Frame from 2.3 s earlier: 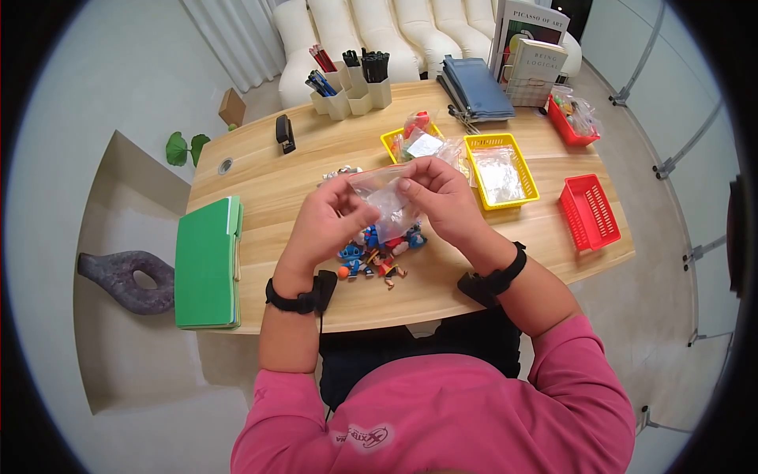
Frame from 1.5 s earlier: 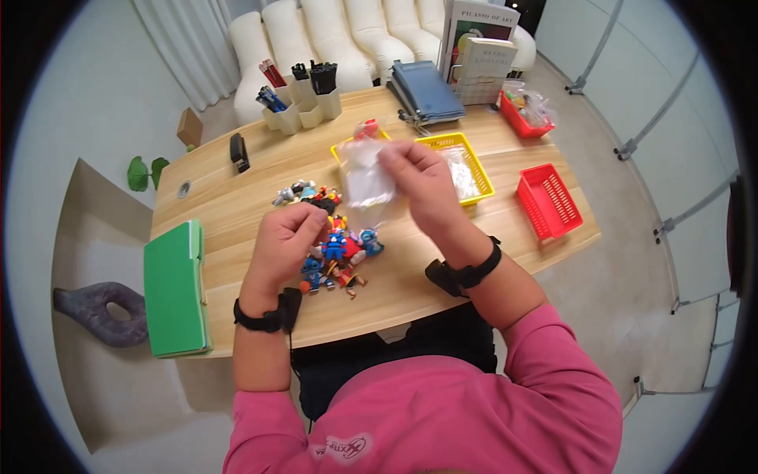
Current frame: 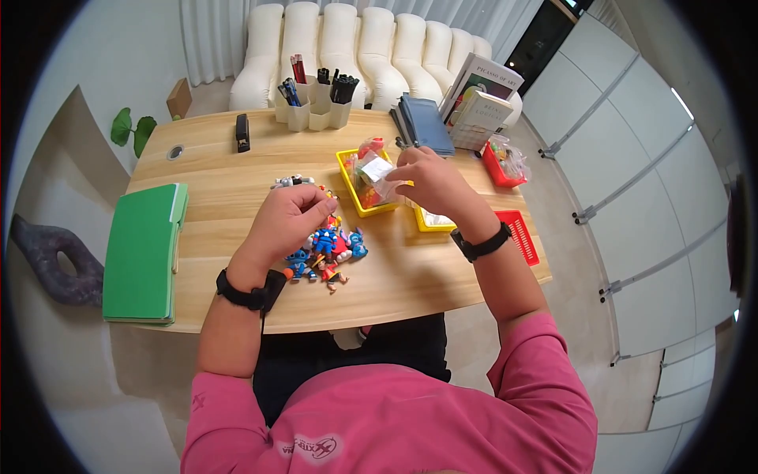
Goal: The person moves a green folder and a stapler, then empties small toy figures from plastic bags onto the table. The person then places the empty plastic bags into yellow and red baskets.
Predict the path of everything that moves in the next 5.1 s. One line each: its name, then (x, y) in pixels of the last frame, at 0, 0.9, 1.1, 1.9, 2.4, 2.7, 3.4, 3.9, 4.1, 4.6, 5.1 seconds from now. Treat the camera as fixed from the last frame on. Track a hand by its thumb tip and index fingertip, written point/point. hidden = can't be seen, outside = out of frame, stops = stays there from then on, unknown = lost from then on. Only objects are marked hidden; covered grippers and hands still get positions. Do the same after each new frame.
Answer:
clear plastic bag: (379, 173) (330, 189) (333, 202) (328, 179) (324, 180) (327, 192) (357, 163) (349, 168) (331, 177) (319, 198) (365, 179)
green and gray toy figure: hidden hidden (323, 199) (343, 173) (347, 175) (342, 180) (309, 170) (302, 216) stops
left hand: (333, 203)/(328, 214) (332, 205)/(325, 199) (325, 204)/(320, 197) (328, 203)/(332, 176) (305, 184)/(318, 176) (322, 188)/(327, 181) (294, 164)/(294, 170) (299, 197)/(291, 200) (301, 166)/(307, 175) (303, 172)/(304, 175) (300, 169)/(297, 172)
right hand: (404, 186)/(396, 180) (342, 193)/(342, 198) (349, 199)/(349, 201) (352, 187)/(340, 177) (351, 186)/(344, 179) (345, 193)/(339, 185) (377, 169)/(372, 172) (377, 169)/(373, 171) (354, 185)/(359, 181) (338, 197)/(338, 198) (385, 183)/(384, 184)

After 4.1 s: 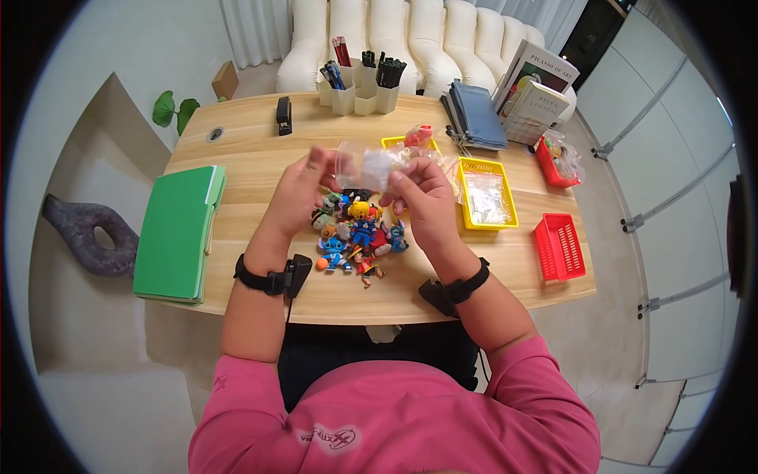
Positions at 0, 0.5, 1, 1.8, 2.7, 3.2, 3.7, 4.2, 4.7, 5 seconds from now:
clear plastic bag: (371, 166) (356, 188) (404, 172) (488, 194) stops
clear plastic bag: hidden hidden hidden (427, 180) (373, 219) (386, 191) (388, 189) (384, 188) (377, 194) (366, 182)
red and yellow toy figure: hidden hidden hidden hidden (359, 233) (393, 197) (404, 187) (402, 185) (388, 192) (377, 179)
left hand: (337, 154)/(345, 163) (340, 159)/(342, 162) (337, 157)/(334, 159) (343, 163)/(338, 169) (372, 201)/(382, 187) (362, 176)/(361, 173) (358, 189)/(360, 190) (353, 184)/(357, 181) (378, 203)/(382, 194) (366, 182)/(369, 175)
right hand: (395, 176)/(402, 171) (378, 188)/(378, 189) (429, 176)/(428, 177) (467, 200)/(482, 196) (393, 194)/(395, 196) (388, 209)/(381, 200) (397, 196)/(395, 191) (411, 183)/(398, 183) (397, 195)/(386, 190) (402, 190)/(392, 194)

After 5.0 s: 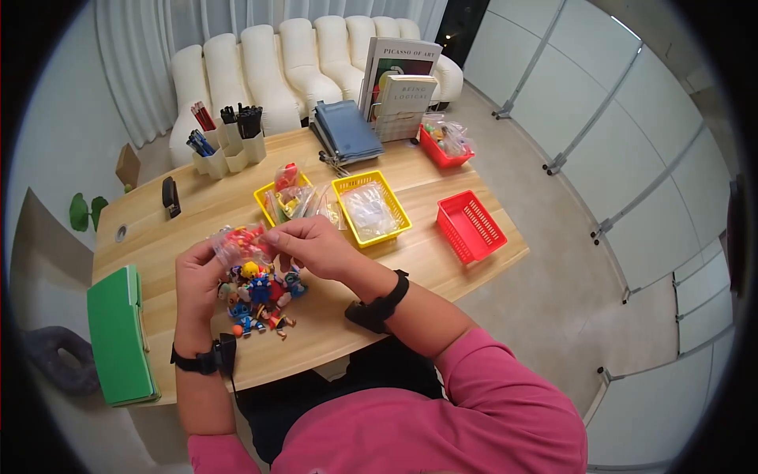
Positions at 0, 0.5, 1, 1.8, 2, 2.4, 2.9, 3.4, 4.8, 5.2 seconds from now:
clear plastic bag: (240, 245) (239, 247) (269, 200) (253, 267) (247, 269) (260, 244) (286, 222) (371, 210) stops
red and yellow toy figure: (244, 241) (241, 244) (224, 267) (206, 270) (201, 271) (192, 273) stops
clear plastic bag: hidden hidden hidden hidden hidden hidden hidden (284, 208) (274, 221) (260, 259)
left hand: (235, 248)/(239, 239) (230, 247)/(234, 238) (216, 254)/(222, 250) (227, 243)/(231, 246) (222, 242)/(227, 248) (253, 262)/(257, 253) (266, 281)/(261, 284) (260, 279)/(258, 281) (248, 271)/(247, 271) (253, 276)/(248, 267)
right hand: (270, 242)/(265, 248) (270, 239)/(269, 245) (298, 203)/(296, 207) (265, 258)/(264, 257) (262, 259)/(260, 260) (268, 253)/(265, 241) (289, 218)/(285, 212) (371, 190)/(378, 159) (267, 201)/(282, 199) (252, 249)/(265, 259)

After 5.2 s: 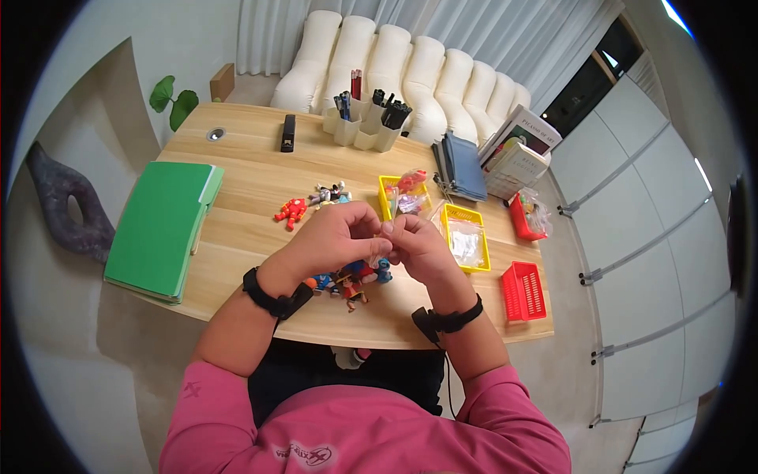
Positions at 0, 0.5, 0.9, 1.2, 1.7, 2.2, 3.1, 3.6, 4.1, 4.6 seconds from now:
clear plastic bag: (386, 235) (385, 234) (382, 218) (384, 217) (382, 222) (377, 215) (381, 233) (382, 226) (386, 231) (404, 205)
yellow toy car: hidden (384, 230) (389, 216) (393, 219) (391, 219) (383, 211) (387, 231) (385, 223) (385, 221) (344, 164)
left hand: (383, 245)/(381, 235) (373, 239)/(385, 237) (362, 220)/(378, 211) (370, 224)/(375, 221) (382, 231)/(380, 221) (371, 220)/(371, 214) (384, 243)/(380, 235) (382, 231)/(379, 222) (378, 230)/(378, 220) (336, 172)/(340, 175)
right hand: (389, 223)/(390, 236) (390, 233)/(392, 242) (408, 217)/(411, 201) (396, 227)/(395, 215) (393, 233)/(392, 215) (392, 232)/(387, 230) (394, 232)/(393, 229) (397, 224)/(393, 224) (398, 227)/(394, 226) (416, 217)/(407, 224)

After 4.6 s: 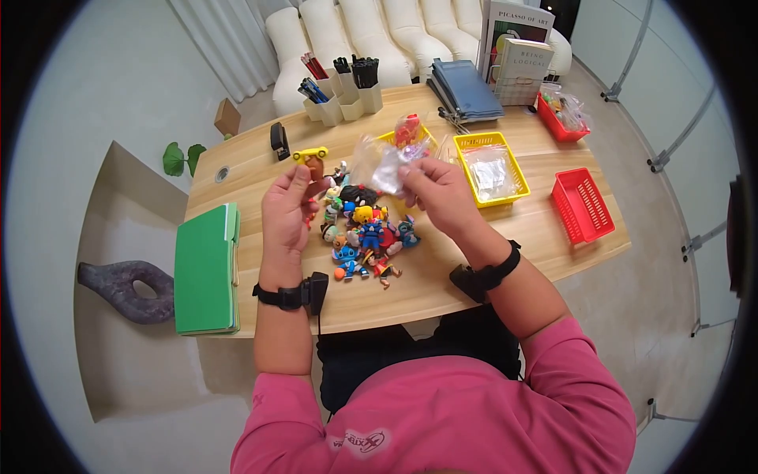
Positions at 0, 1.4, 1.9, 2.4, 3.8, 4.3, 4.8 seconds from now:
clear plastic bag: (381, 166) (357, 211) (375, 215) (412, 180) (489, 171) stops
clear plastic bag: hidden hidden hidden hidden (415, 161) (364, 213) (360, 204)
left hand: (303, 166)/(314, 165) (339, 184)/(334, 182) (370, 212)/(367, 213) (376, 229)/(368, 234) (361, 209)/(356, 216) (364, 220)/(361, 202) (336, 199)/(331, 192)
right hand: (402, 172)/(398, 183) (377, 212)/(376, 215) (376, 205)/(375, 203) (425, 154)/(419, 154) (405, 123)/(420, 130) (360, 195)/(377, 205) (383, 199)/(376, 194)

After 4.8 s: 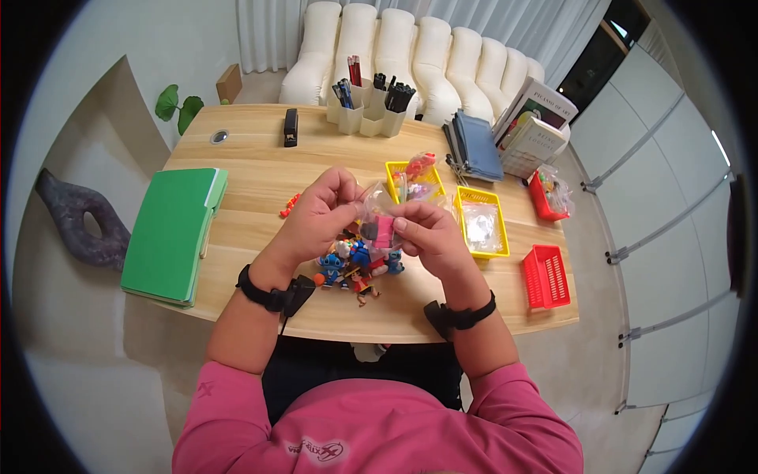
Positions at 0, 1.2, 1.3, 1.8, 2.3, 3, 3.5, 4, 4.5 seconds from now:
clear plastic bag: (378, 220) (387, 209) (388, 207) (392, 207) (387, 203) (397, 198) (394, 201) (391, 205) (386, 194)
pink and gray toy figure: (381, 231) (392, 218) (393, 216) (397, 216) (395, 210) (405, 195) (397, 199) (393, 205) (375, 188)
left hand: (360, 208)/(359, 200) (371, 218)/(372, 209) (370, 214)/(372, 207) (376, 221)/(376, 209) (370, 220)/(372, 209) (387, 237)/(392, 226) (368, 199)/(374, 196) (379, 209)/(381, 194) (355, 188)/(359, 187)
right hand: (399, 223)/(390, 215) (391, 230)/(385, 232) (393, 227)/(388, 233) (403, 217)/(397, 232) (398, 226)/(392, 233) (409, 207)/(397, 219) (397, 216)/(390, 229) (398, 218)/(383, 216) (421, 201)/(408, 203)

